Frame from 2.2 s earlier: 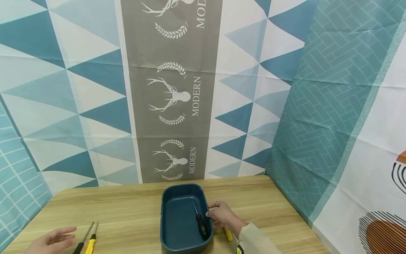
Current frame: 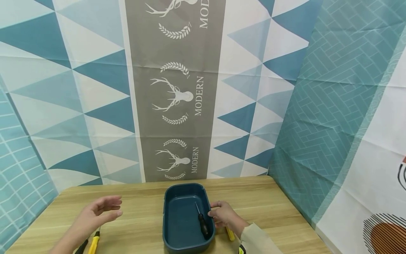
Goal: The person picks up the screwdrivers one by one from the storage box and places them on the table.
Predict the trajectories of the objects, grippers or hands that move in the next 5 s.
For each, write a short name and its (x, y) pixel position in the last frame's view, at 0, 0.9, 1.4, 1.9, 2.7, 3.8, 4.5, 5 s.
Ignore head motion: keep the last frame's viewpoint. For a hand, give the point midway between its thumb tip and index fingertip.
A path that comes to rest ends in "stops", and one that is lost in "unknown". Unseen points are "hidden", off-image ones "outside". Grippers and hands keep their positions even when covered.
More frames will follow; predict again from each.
left hand: (115, 205) (136, 203) (145, 203) (151, 203) (164, 209) (183, 211) (189, 211) (189, 210)

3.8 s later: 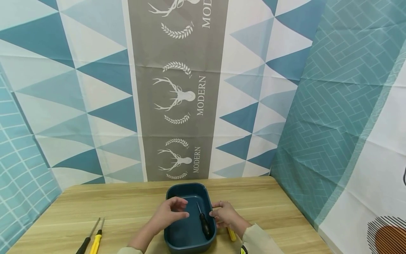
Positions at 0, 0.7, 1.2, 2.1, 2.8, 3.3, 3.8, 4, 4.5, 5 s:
left hand: (184, 211) (190, 211) (190, 210) (193, 217) (198, 220) (198, 222) (200, 223) stops

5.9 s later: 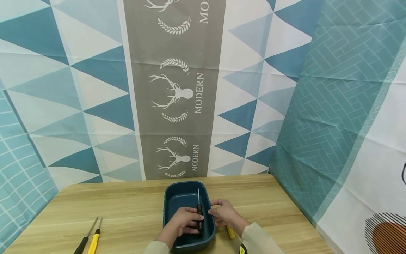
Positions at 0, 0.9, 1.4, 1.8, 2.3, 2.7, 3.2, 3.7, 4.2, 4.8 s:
short black-handled screwdriver: (200, 212) (196, 211) (193, 209) (190, 209) (186, 207) (182, 205) (175, 206) (168, 207) (159, 208) (151, 212)
left hand: (197, 217) (193, 217) (190, 215) (186, 214) (183, 212) (178, 211) (171, 211) (163, 212) (154, 214) (144, 218)

